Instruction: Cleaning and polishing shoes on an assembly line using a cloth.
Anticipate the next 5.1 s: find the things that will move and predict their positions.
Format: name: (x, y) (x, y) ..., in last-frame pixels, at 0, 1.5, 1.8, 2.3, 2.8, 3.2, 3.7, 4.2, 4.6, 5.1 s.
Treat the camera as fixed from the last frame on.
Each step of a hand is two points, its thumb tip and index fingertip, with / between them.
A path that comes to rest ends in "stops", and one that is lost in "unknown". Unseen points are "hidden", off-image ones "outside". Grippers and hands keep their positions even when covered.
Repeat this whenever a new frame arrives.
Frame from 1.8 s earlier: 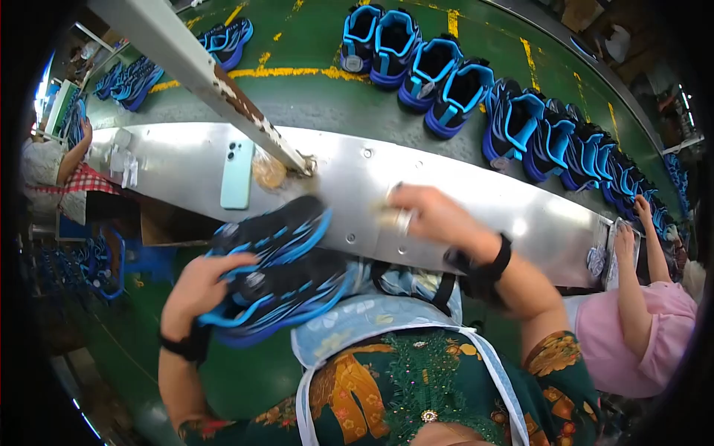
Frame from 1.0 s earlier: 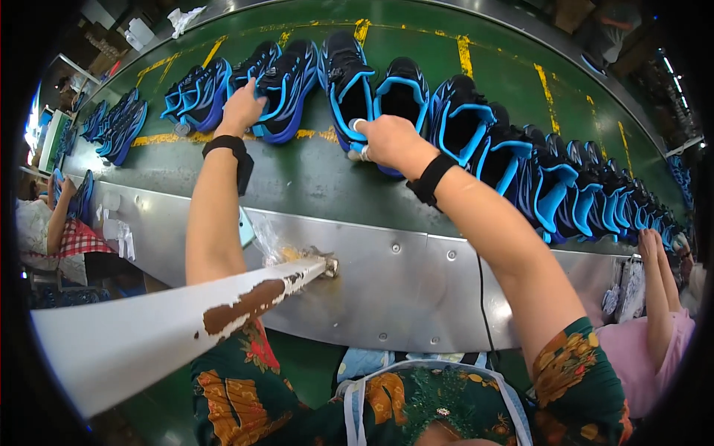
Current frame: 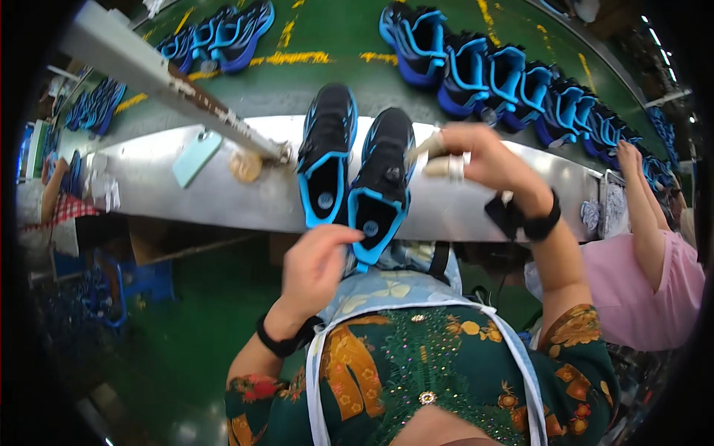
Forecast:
black and blue left sneaker: (327, 158) (336, 173) (350, 183) (355, 182) (368, 184) (373, 196) (369, 194) (366, 198) (365, 202) (360, 205)
black and blue right sneaker: (382, 184) (382, 184) (382, 184) (382, 184) (382, 184) (426, 211) (424, 212) (422, 215) (417, 217) (414, 219)
left hand: (335, 247)/(354, 238) (308, 194)/(309, 184) (329, 214)/(319, 209) (341, 231)/(356, 222) (361, 210)/(371, 212) (367, 254)/(372, 246) (373, 225)/(389, 206) (364, 225)/(377, 197) (362, 229)/(378, 203) (353, 225)/(365, 197)
right hand: (428, 189)/(407, 166) (369, 176)/(337, 175) (378, 178)/(355, 165) (393, 193)/(370, 188) (374, 198)/(366, 181) (453, 239)/(428, 218) (424, 246)/(426, 225) (422, 252)/(431, 227) (410, 245)/(421, 217) (408, 253)/(418, 233)

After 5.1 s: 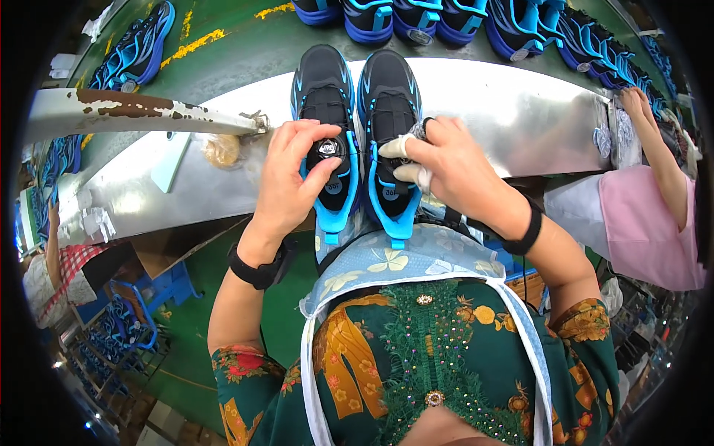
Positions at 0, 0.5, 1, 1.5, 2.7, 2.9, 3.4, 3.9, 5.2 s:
black and blue right sneaker: (390, 143) (394, 139) (396, 145) (400, 139) (411, 143) (412, 140) (424, 162) stops
left hand: (328, 164)/(334, 130) (349, 186)/(355, 172) (392, 184)/(402, 185) (388, 178)/(408, 179) (405, 179)/(425, 184) (407, 179)/(425, 185) (337, 169)/(362, 175) (353, 179)/(368, 176) (361, 179)/(377, 184)
right hand: (395, 184)/(402, 158) (401, 166)/(413, 138) (420, 156)/(395, 135) (401, 183)/(391, 160) (442, 169)/(431, 139) (427, 175)/(420, 148) (358, 112)/(326, 102) (357, 156)/(340, 134) (369, 154)/(347, 131)

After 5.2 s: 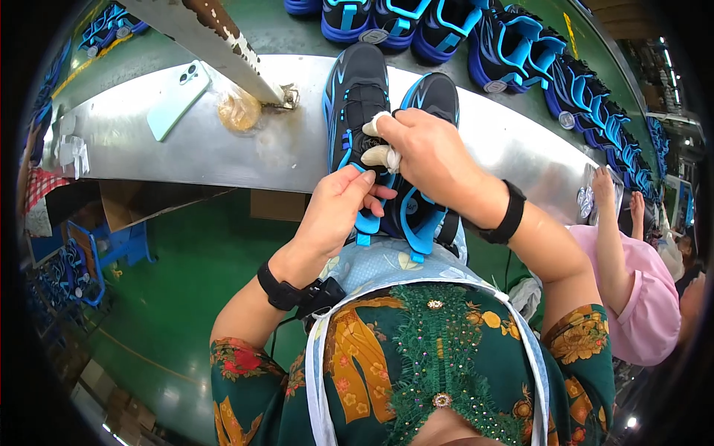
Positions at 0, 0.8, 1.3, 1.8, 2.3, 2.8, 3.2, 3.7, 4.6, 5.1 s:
black and blue left sneaker: (358, 136) (367, 143) (371, 146) (368, 155) (355, 164) (358, 164) (358, 163) (358, 164) (366, 182) (363, 173)
left hand: (372, 173)/(383, 181) (326, 144)/(353, 122) (330, 171)/(348, 162) (331, 180)/(344, 172) (323, 203)/(331, 198) (325, 206)/(347, 188) (344, 185)/(341, 199) (341, 193)/(330, 212) (356, 243)/(366, 257) (329, 212)/(343, 197)
right hand: (387, 153)/(375, 127) (419, 127)/(391, 97) (379, 128)/(355, 115) (371, 112)/(347, 111) (372, 133)/(347, 125) (376, 134)/(351, 128) (370, 139)/(344, 135) (374, 145)/(346, 138) (380, 139)/(349, 130) (379, 138)/(348, 129)

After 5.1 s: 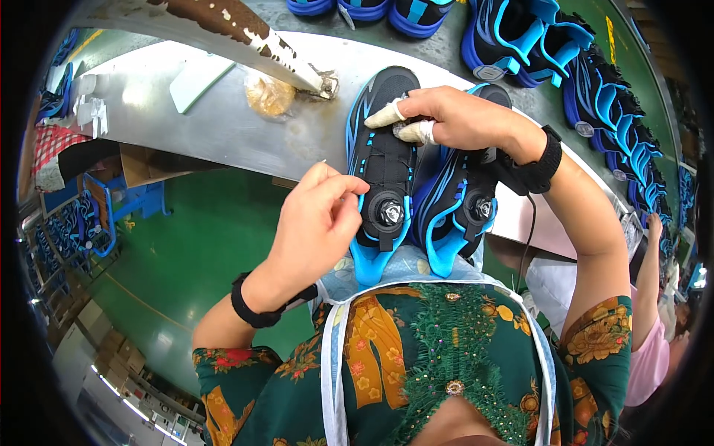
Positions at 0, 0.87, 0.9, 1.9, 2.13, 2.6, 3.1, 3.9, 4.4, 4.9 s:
black and blue left sneaker: (383, 173) (388, 174) (389, 174) (392, 186) (390, 186) (387, 186) (387, 189) (390, 190) (388, 193) (393, 195)
small silvery cleaning wad: (400, 129) (401, 140) (401, 140) (421, 151) (424, 151) (419, 152) (424, 160) (421, 152) (411, 134) (413, 141)
left hand: (346, 203)/(361, 190) (378, 202)/(361, 212) (377, 203)/(360, 212) (378, 215)/(365, 218) (376, 214)/(367, 220) (370, 226)/(360, 232) (368, 212)/(361, 227) (358, 204)/(373, 200) (352, 217)/(369, 213) (377, 222)/(361, 227)
right hand: (403, 136)/(374, 123) (407, 137)/(375, 121) (407, 138)/(376, 122) (436, 169)/(381, 153) (444, 165)/(388, 156) (434, 166)/(382, 151) (446, 170)/(389, 160) (439, 170)/(387, 155) (417, 147)/(382, 135) (414, 153)/(378, 136)

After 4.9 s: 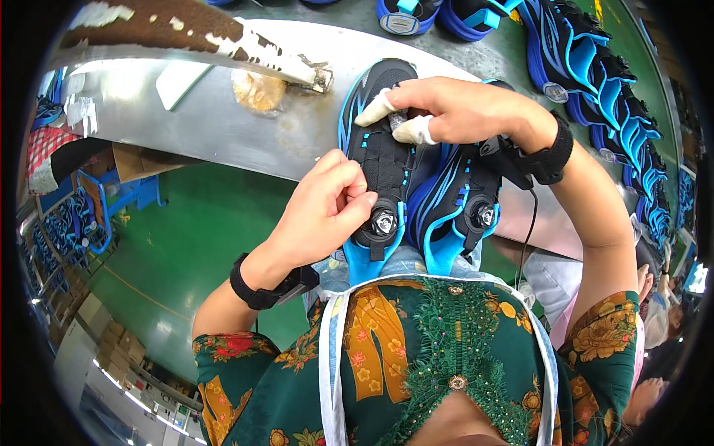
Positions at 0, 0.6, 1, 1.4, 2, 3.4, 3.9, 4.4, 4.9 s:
black and blue left sneaker: (377, 169) (364, 172) (366, 199) (374, 210) (374, 210) (377, 201) (379, 203) (375, 194) (383, 186)
pair of black and blue sneakers: (442, 16) (442, 16) (442, 16) outside outside stops
small silvery cleaning wad: (398, 120) (397, 111) hidden hidden hidden hidden (397, 183) hidden hidden
left hand: (366, 199)/(351, 204) (333, 223)/(339, 182) (365, 267)/(372, 247) (226, 133)/(237, 125) (351, 246)/(364, 239) (365, 212)/(383, 224) (355, 217)/(377, 231) (362, 220)/(384, 233) (372, 226)/(396, 233)
right hand: (400, 132)/(365, 117) (401, 128)/(363, 115) (414, 134)/(373, 115) (413, 10)/outside (511, 83)/(488, 51) (402, 167)/(378, 142) (384, 249)/(370, 218) (399, 236)/(382, 205) (417, 217)/(403, 187)

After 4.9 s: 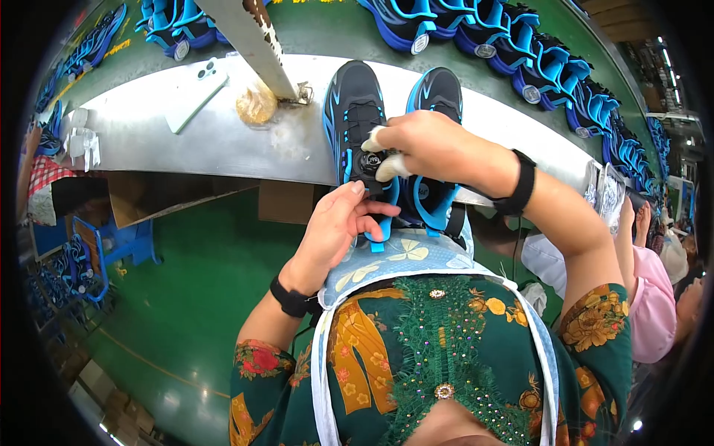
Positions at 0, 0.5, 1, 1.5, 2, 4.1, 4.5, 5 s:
black and blue left sneaker: (359, 143) (354, 128) (116, 205) (96, 105) (102, 100) stops
black and blue right sneaker: (432, 151) (401, 170) (146, 186) (123, 101) (127, 96) stops
pair of black and blue sneakers: (230, 8) (230, 8) (230, 8) (230, 8) (247, 7) (550, 154) stops
black and blue left sneaker: (157, 15) (157, 15) (157, 15) (157, 15) (159, 6) (400, 101) (400, 101) (390, 134)
black and blue right sneaker: (182, 25) (182, 25) (182, 25) (182, 25) (192, 22) (444, 147) (446, 146) (448, 183)
left hand: (358, 180)/(380, 188) (358, 199)/(377, 132) (123, 250)/(104, 207) (95, 111)/(98, 98) (159, 27)/(157, 25) (426, 198)/(430, 198) (433, 196)/(437, 205) (358, 156)/(358, 152)
right hand: (393, 168)/(376, 146) (419, 233)/(413, 170) (438, 29)/(412, 9) outside (242, 29)/(226, 20) (465, 173)/(444, 159) (459, 185)/(445, 160) (423, 153)/(401, 146)

